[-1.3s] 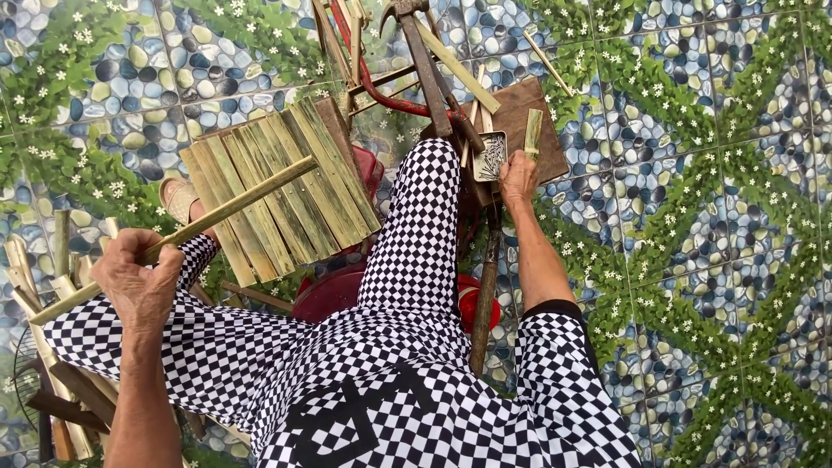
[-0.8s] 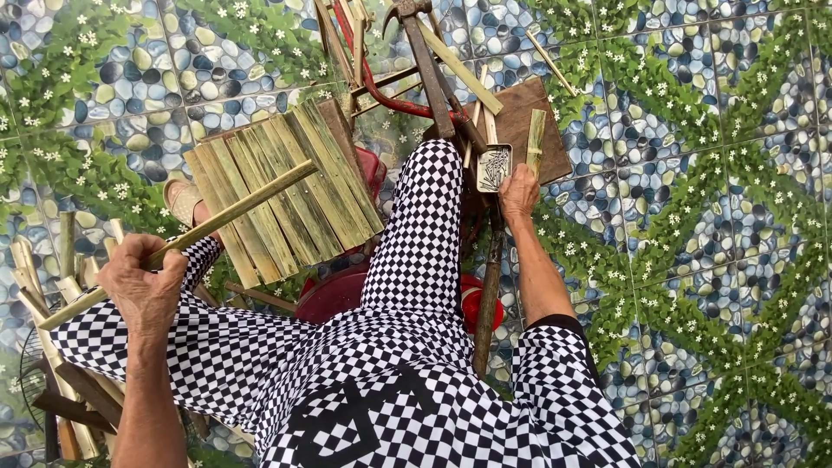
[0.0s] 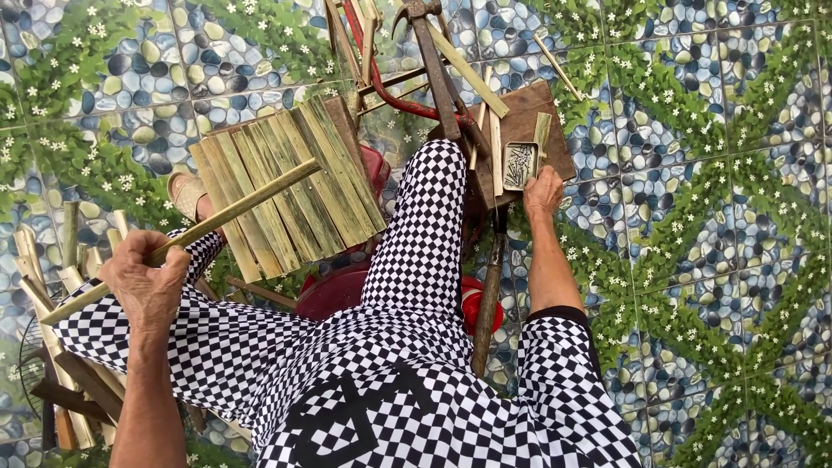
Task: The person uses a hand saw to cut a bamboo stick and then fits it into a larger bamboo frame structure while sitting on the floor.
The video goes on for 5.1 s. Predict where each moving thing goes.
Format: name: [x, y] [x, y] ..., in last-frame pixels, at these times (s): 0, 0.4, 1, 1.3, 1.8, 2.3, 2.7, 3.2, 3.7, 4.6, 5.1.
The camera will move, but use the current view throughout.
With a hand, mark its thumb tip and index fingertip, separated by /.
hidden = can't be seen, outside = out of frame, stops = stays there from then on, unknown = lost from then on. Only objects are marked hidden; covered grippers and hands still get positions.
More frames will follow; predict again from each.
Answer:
long bamboo strip: [181, 242] [189, 236] [184, 244] [178, 239] [187, 232] [186, 232] [190, 234] [197, 226] [209, 198] [258, 139] [247, 141]
medium-length bamboo slat: [495, 149] [495, 149] [495, 149] [495, 149] [498, 152] [490, 155] [490, 180] [504, 168] [286, 181] [195, 244] [181, 249]
left hand: [169, 249]/[167, 252] [176, 245]/[174, 248] [172, 252]/[171, 255] [163, 251]/[161, 253] [171, 241]/[169, 244] [174, 241]/[172, 241] [181, 240]/[177, 240] [187, 233]/[183, 235] [197, 208]/[189, 206] [237, 159]/[228, 160] [227, 161]/[220, 162]
right hand: [539, 175]/[539, 176] [500, 176]/[499, 168] [487, 170]/[492, 172] [532, 161]/[535, 163] [494, 190]/[511, 187] [496, 201]/[501, 194] [499, 223]/[499, 219] [508, 216]/[507, 210] [478, 176]/[474, 170] [370, 150]/[366, 152] [355, 151]/[351, 159]

